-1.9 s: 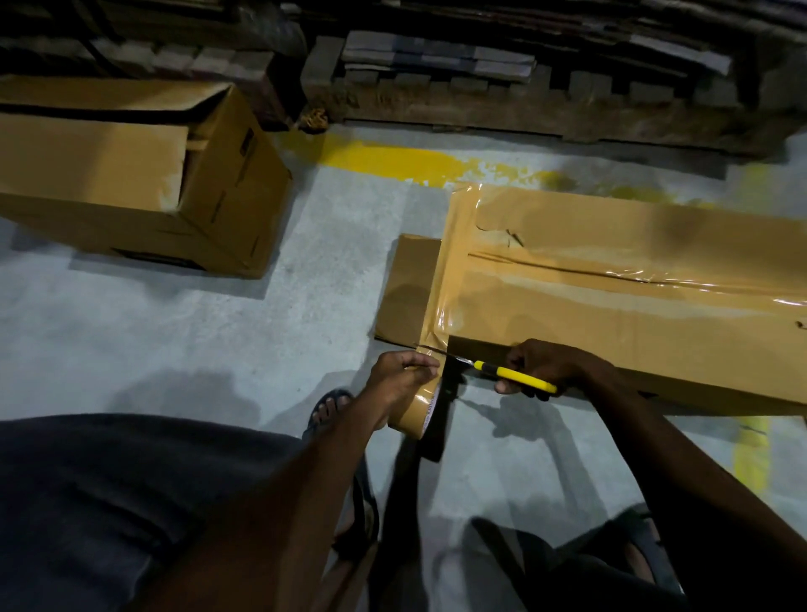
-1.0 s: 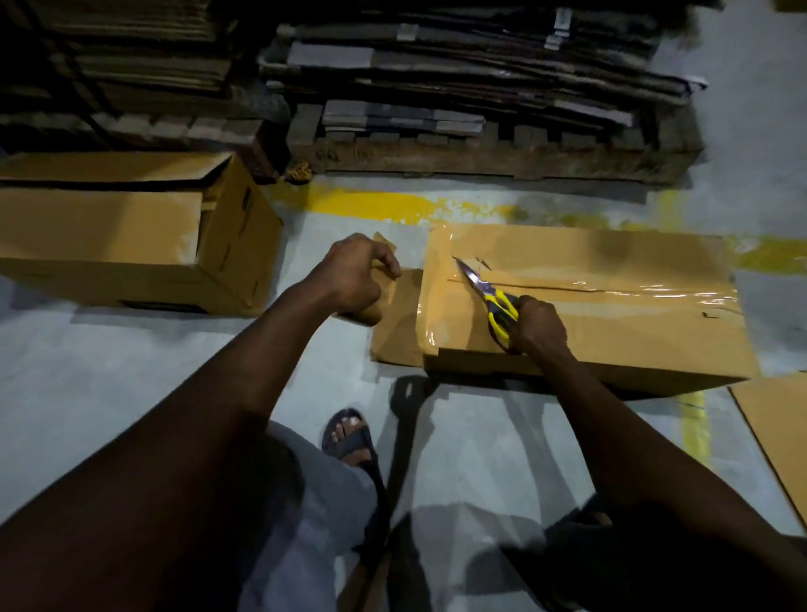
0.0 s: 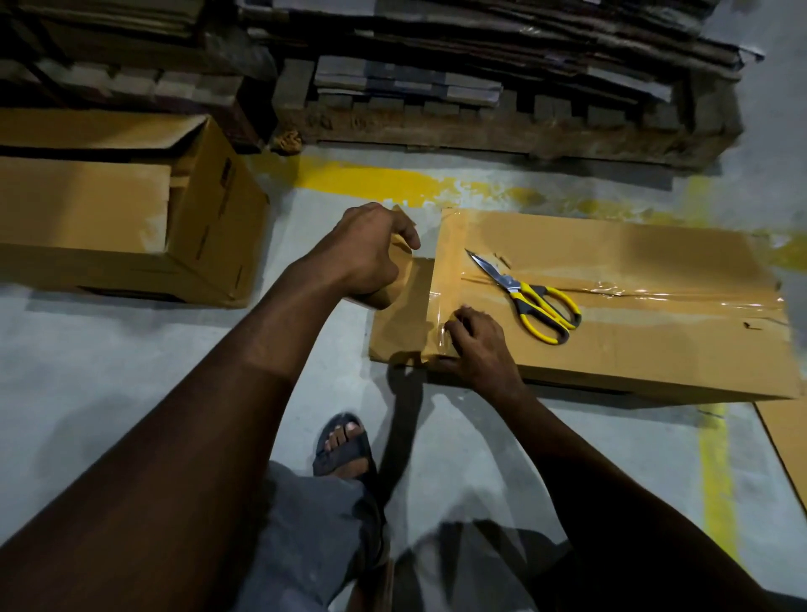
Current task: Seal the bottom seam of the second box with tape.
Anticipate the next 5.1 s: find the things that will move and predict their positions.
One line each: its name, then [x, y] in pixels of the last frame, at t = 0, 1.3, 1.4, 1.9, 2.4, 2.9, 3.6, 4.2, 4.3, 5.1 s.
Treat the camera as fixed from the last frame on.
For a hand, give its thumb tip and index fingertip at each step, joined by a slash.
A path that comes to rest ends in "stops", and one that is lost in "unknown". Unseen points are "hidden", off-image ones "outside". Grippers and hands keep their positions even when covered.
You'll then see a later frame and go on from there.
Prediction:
long Crompton cardboard box: [612, 307] [612, 307] [612, 307] [612, 307] [612, 307] [612, 307] [612, 307] [605, 316] [611, 318] [595, 323]
brown packing tape roll: [386, 275] [387, 264] [390, 261] [395, 261] [383, 270] [385, 274] [400, 277] [472, 293] [486, 295] [547, 304]
left hand: [377, 259]/[414, 234] [377, 255]/[405, 226] [379, 255]/[408, 225] [379, 262]/[410, 229] [371, 260]/[402, 234] [380, 260]/[409, 228] [392, 267]/[414, 225] [485, 282]/[494, 229] [499, 282]/[507, 230] [559, 302]/[570, 256]
right hand: [436, 361]/[449, 328] [443, 234]/[457, 203] [445, 228]/[469, 197] [439, 230]/[453, 224] [425, 293]/[436, 286] [438, 385]/[434, 365] [469, 307]/[472, 283] [578, 306]/[587, 289] [573, 313]/[584, 296] [679, 307]/[698, 297]

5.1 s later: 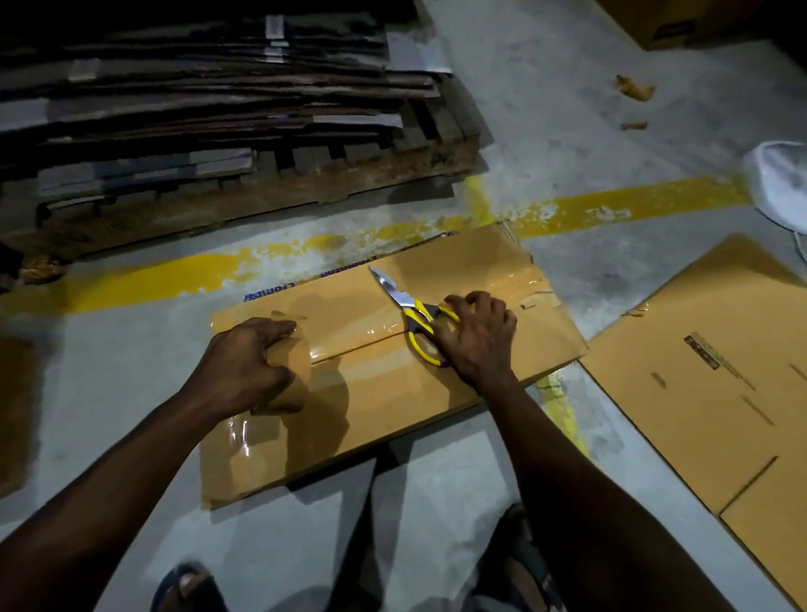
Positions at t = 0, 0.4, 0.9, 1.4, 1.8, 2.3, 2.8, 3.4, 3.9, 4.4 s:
long Crompton cardboard box: [393, 356] [346, 371] [231, 391] stops
brown packing tape roll: [281, 381] [296, 382] [328, 369] [402, 280] [408, 294] [408, 296] [418, 324] [424, 379] [432, 400] [440, 421]
left hand: [290, 374]/[293, 318] [302, 368]/[309, 321] [329, 343]/[334, 306] [384, 254]/[402, 243] [361, 270]/[383, 249] [367, 271]/[382, 263] [367, 271]/[370, 274] [373, 317]/[363, 288] [384, 424]/[383, 363] [380, 421]/[382, 362]
right hand: [446, 317]/[465, 298] [447, 324]/[471, 298] [397, 331]/[399, 310] [407, 301]/[406, 299] [414, 285]/[420, 301] [415, 287]/[419, 302] [414, 317]/[428, 337] [423, 356]/[427, 384] [428, 383]/[429, 393] [433, 400]/[436, 415]

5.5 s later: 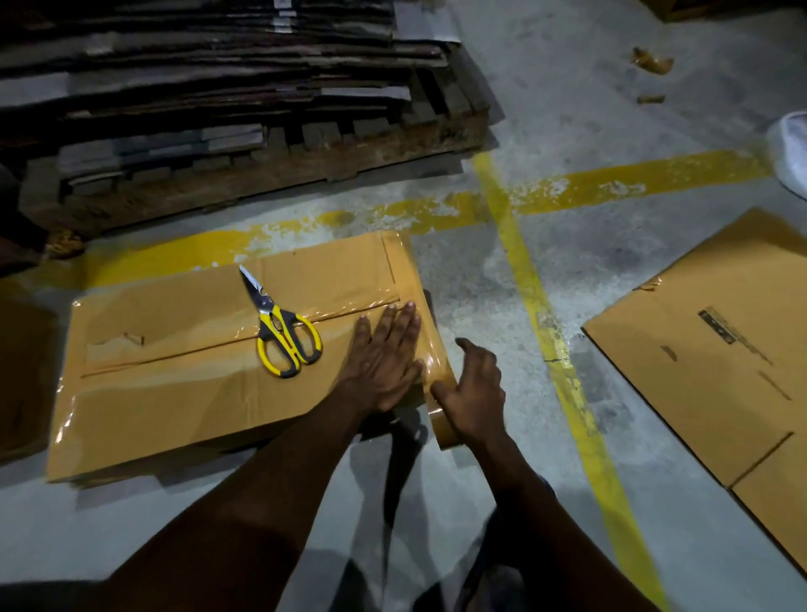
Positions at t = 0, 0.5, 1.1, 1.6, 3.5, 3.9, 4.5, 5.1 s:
brown packing tape roll: [445, 419] [445, 418] [445, 418] [445, 418] [473, 441] [467, 449] [468, 451] [468, 456]
yellow-handled scissors: [277, 324] [277, 324] [277, 324] [270, 325] hidden hidden [537, 395] [515, 396]
left hand: [421, 358]/[415, 313] [406, 260]/[390, 225] [409, 350]/[406, 307] [297, 468]/[295, 410] [469, 423]/[439, 412] [455, 424]/[455, 406] stops
right hand: [431, 381]/[455, 341] [412, 346]/[422, 307] [419, 317]/[432, 283] [304, 368]/[280, 345] unknown

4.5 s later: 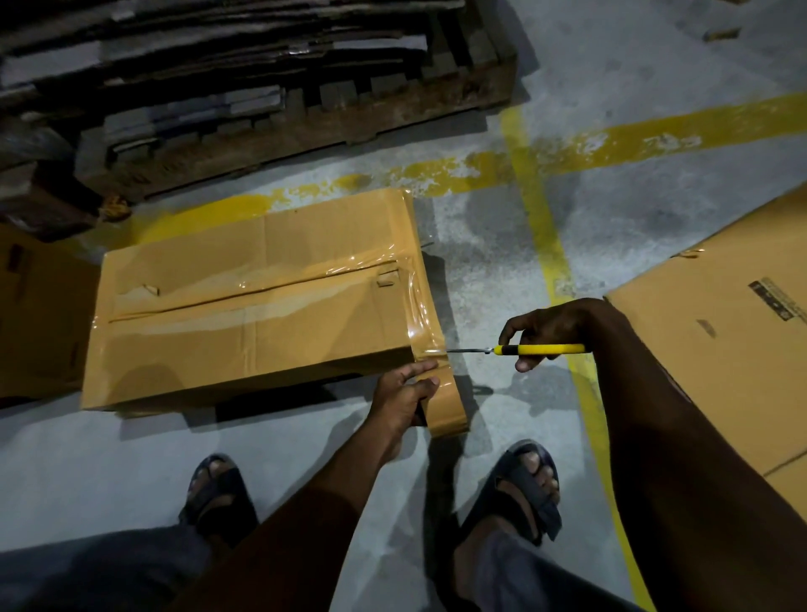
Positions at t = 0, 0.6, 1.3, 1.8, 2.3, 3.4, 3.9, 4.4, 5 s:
brown packing tape roll: [443, 404] [441, 408] [442, 408] [441, 427] [400, 408] [223, 290] [256, 293] [254, 290] [264, 257]
yellow-handled scissors: [514, 350] [495, 352] [483, 356] [483, 359] [492, 328] [345, 283] stops
left hand: [438, 380]/[441, 364] [437, 381]/[441, 366] [436, 380]/[442, 365] [443, 399]/[449, 385] [401, 391]/[419, 361] [226, 276]/[271, 249] [255, 275]/[297, 246] [257, 277]/[299, 246] [270, 258]/[301, 211]
right hand: [528, 391]/[505, 365] [502, 381]/[483, 360] [485, 379]/[479, 359] [491, 389]/[490, 368] [480, 327]/[511, 340] [427, 333]/[414, 346] [431, 344]/[415, 342] [397, 303]/[418, 289] [403, 245]/[410, 250]

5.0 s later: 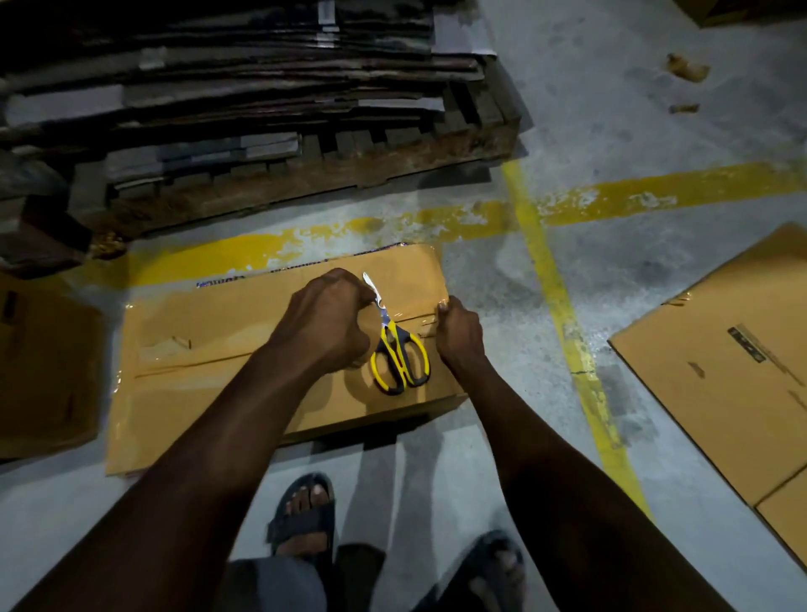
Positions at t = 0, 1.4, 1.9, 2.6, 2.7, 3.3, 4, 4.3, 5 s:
brown packing tape roll: [356, 338] [343, 338] [333, 342] [367, 340] [375, 425] [435, 491] [427, 444] [430, 439] [487, 387]
yellow-handled scissors: [393, 341] [393, 341] [393, 341] [428, 361] [454, 361] [537, 433] [547, 423] [535, 427] [571, 429]
left hand: [352, 335]/[375, 285] [333, 341]/[344, 279] [314, 334]/[334, 284] [343, 343]/[353, 250] [347, 391]/[367, 290] [444, 489]/[483, 383] [428, 471]/[459, 379] [432, 473]/[460, 394] [515, 387]/[513, 331]
right hand: [444, 304]/[447, 306] [417, 258]/[442, 254] [436, 289]/[446, 268] [426, 385]/[452, 356] [452, 392]/[466, 365] [567, 475]/[531, 410] [587, 474]/[543, 407] [584, 471]/[538, 404] [550, 408]/[541, 398]

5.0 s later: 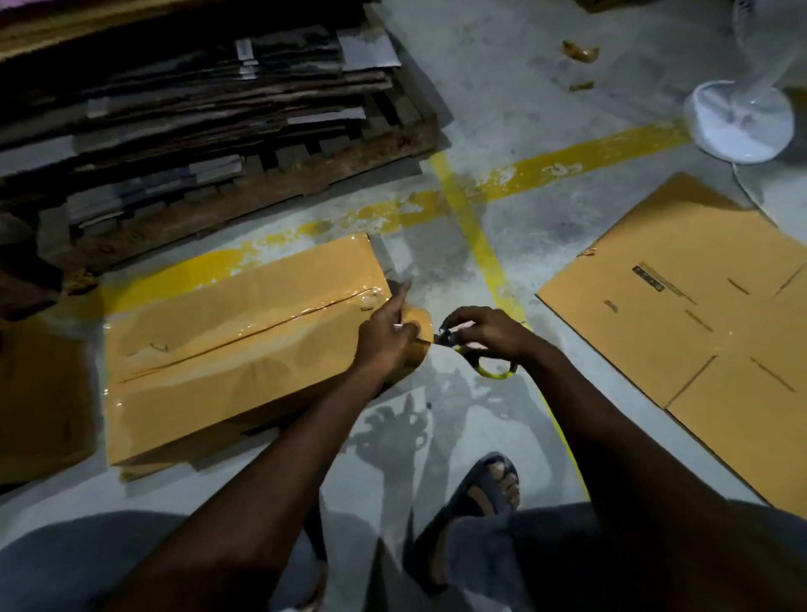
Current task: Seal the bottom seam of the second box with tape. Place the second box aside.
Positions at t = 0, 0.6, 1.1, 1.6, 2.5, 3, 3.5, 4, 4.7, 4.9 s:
long Crompton cardboard box: [246, 353] [246, 353] [246, 353] [246, 353] [246, 353] [246, 353] [291, 343] [283, 283] [300, 286] [286, 256]
brown packing tape roll: [411, 336] [498, 310] [502, 311] [506, 312] [516, 312] [516, 312] [516, 312] hidden hidden hidden
yellow-handled scissors: [473, 352] [510, 366] stops
left hand: [418, 324]/[412, 282] [486, 318]/[481, 306] [478, 341]/[478, 325] [478, 349]/[477, 332] [440, 301]/[442, 263] [203, 324]/[185, 281] [140, 349]/[98, 357] [85, 353]/[79, 355] [121, 309]/[104, 316] [120, 327]/[108, 329]
right hand: [450, 337]/[446, 333] [507, 329]/[513, 304] [502, 318]/[520, 300] [518, 316]/[527, 307] [476, 267]/[489, 252] [288, 281]/[301, 258] [347, 269]/[378, 254] [396, 221]/[422, 232] [405, 220]/[428, 226] [419, 225]/[432, 230]

